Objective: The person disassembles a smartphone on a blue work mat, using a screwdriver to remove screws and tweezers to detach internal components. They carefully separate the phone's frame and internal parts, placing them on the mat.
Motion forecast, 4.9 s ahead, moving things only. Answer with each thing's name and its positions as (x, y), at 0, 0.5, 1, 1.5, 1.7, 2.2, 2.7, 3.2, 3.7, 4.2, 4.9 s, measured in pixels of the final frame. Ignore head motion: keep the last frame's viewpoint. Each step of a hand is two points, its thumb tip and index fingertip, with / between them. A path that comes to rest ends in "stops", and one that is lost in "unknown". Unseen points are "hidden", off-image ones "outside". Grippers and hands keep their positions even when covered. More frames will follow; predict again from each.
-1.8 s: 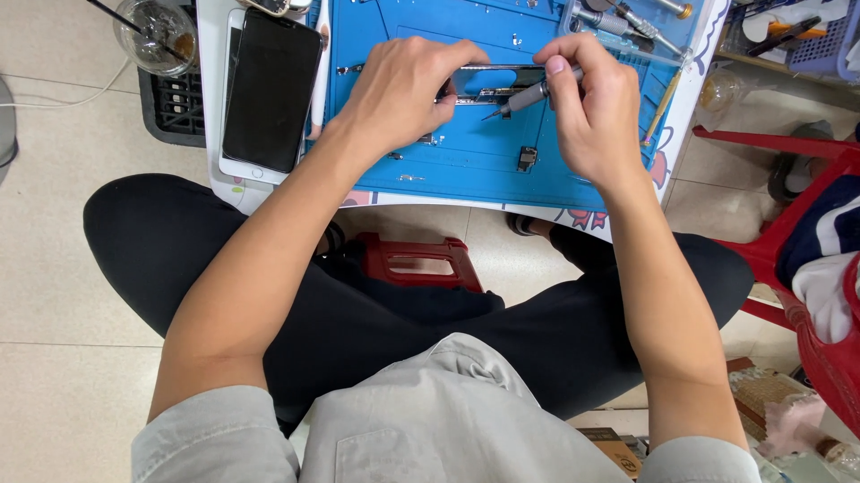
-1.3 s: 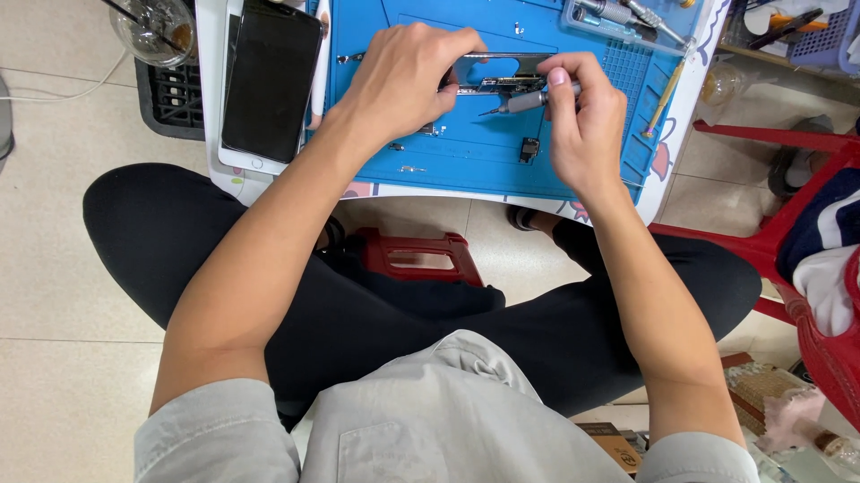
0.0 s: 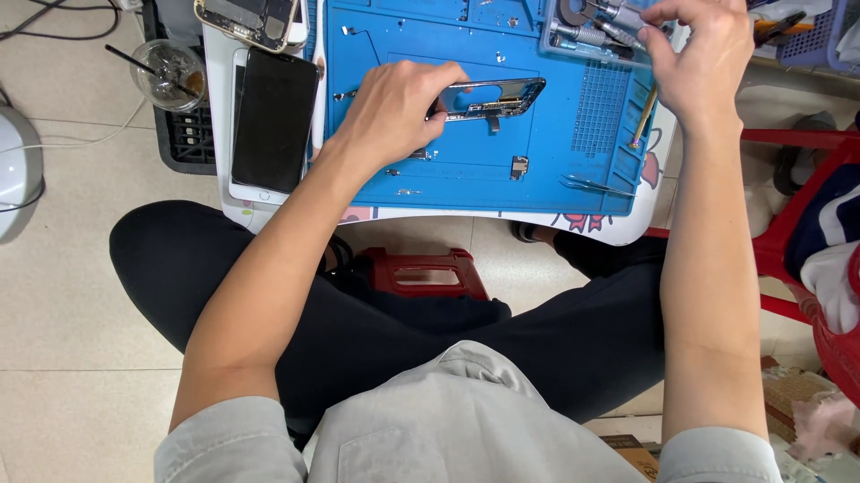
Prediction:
curved metal tweezers: (597, 186) (597, 186) (596, 163) (505, 163) (514, 138) (494, 133) (491, 129) (494, 125) (495, 123) (490, 121) (490, 118)
right hand: (646, 23)/(651, 20) (600, 166)/(607, 157) (586, 171)/(595, 157) (504, 150)/(505, 144) (484, 136)/(487, 131) (474, 121)/(475, 124) (470, 119)/(474, 122) (471, 116)/(475, 121) stops

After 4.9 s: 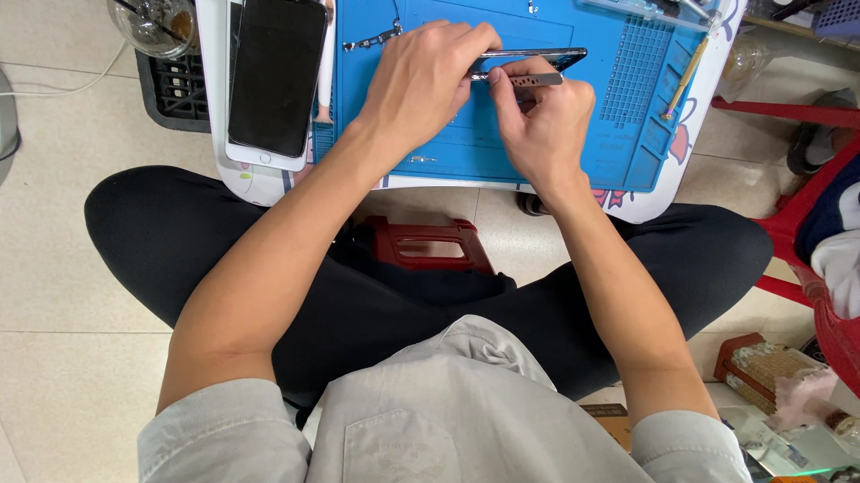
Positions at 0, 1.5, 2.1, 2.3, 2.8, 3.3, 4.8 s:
curved metal tweezers: (521, 79) (689, 96) (613, 108) (539, 120) (503, 118) (502, 120) (705, 95)
right hand: (495, 69)/(499, 82) (667, 74)/(659, 81) (595, 96)/(593, 96) (518, 115)/(519, 104) (489, 107)/(485, 97) (486, 107)/(484, 100) (677, 82)/(671, 85)

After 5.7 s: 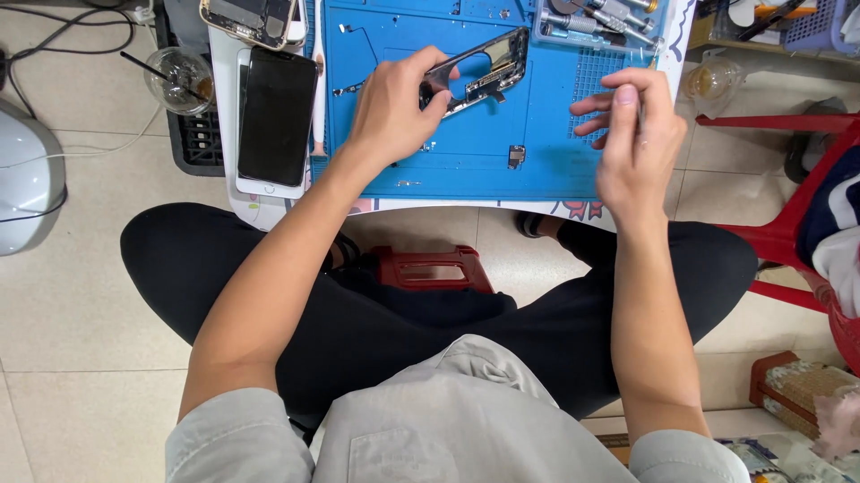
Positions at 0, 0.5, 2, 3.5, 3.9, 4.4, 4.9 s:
smartphone frame: (476, 74) (497, 88) (464, 125) (497, 132) (683, 135) (643, 167) (641, 141)
curved metal tweezers: (640, 118) (566, 135) (522, 160) (590, 155) (754, 176) (681, 168) (674, 156)
left hand: (446, 93)/(453, 78) (471, 143)/(477, 123) (499, 167)/(484, 84) (472, 144)/(481, 96) outside unknown
right hand: (629, 87)/(604, 88) (520, 121)/(540, 132) (484, 148)/(495, 160) (547, 140)/(545, 129) (729, 160)/(728, 154) (670, 184)/(669, 184) (668, 162)/(662, 158)

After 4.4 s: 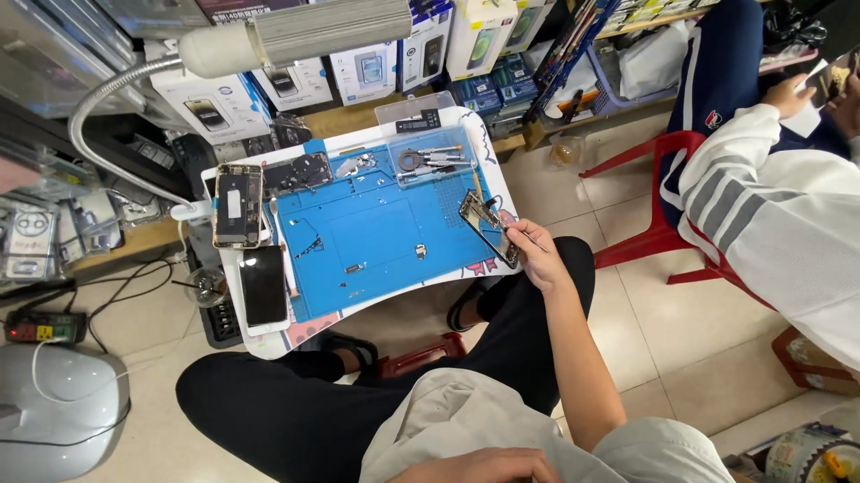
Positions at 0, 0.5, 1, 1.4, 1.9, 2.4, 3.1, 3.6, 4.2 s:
smartphone frame: (490, 228) (486, 213) (497, 223) (493, 223) (480, 224) (362, 234) (358, 238) (353, 238) (362, 236)
curved metal tweezers: (508, 220) (506, 215) (511, 222) (508, 220) (499, 216) (405, 212) (384, 201) (393, 196) (557, 296)
right hand: (507, 231)/(507, 232) (504, 219)/(501, 219) (513, 227)/(513, 229) (511, 227)/(510, 226) (501, 229)/(501, 227) (383, 217)/(384, 215) (379, 218)/(379, 218) (382, 217)/(385, 217) (530, 297)/(545, 279)

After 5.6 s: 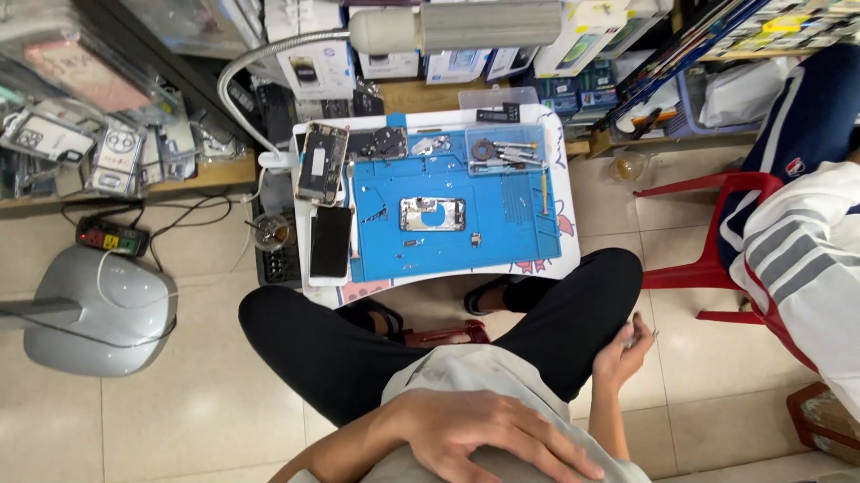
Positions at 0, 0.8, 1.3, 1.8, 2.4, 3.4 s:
curved metal tweezers: (636, 335) (585, 264) (550, 215) (618, 254) (618, 253) (471, 193)
left hand: (504, 482)/outside outside outside (527, 466)/(567, 467) (497, 348)/(505, 339) (428, 212)/(427, 191)
right hand: (634, 325)/(638, 318) (698, 296)/(676, 310) (550, 187)/(541, 210) (605, 245)/(608, 246) (582, 246)/(617, 228) (465, 195)/(465, 192)

